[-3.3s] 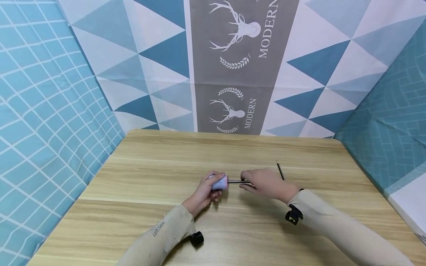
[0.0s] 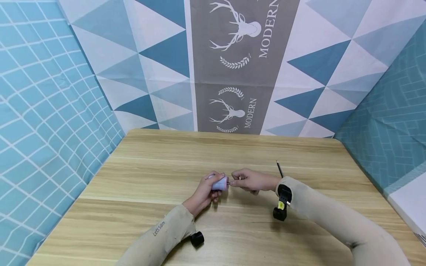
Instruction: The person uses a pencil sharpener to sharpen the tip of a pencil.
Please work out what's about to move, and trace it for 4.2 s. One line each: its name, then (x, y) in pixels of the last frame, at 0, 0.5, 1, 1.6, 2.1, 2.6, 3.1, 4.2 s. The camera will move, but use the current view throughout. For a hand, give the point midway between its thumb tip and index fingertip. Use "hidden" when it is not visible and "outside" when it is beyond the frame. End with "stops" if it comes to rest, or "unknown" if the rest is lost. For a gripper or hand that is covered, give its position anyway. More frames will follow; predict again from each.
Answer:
black pencil: (230, 183) (242, 184) (239, 182) (232, 184) (231, 183) (240, 184) (241, 183) (229, 183)

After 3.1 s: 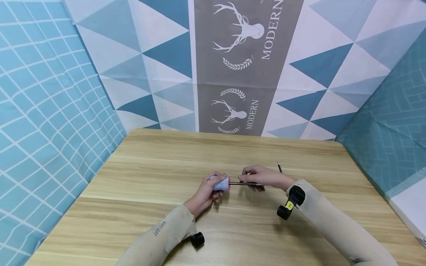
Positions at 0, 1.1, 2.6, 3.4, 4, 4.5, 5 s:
black pencil: (242, 184) (231, 184) (237, 182) (232, 184) (231, 184) (240, 185) (236, 184)

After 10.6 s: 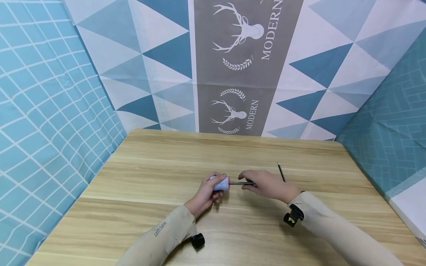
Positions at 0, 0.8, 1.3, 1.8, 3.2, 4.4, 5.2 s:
black pencil: (241, 183) (232, 184) (231, 183) (239, 184) (232, 184) stops

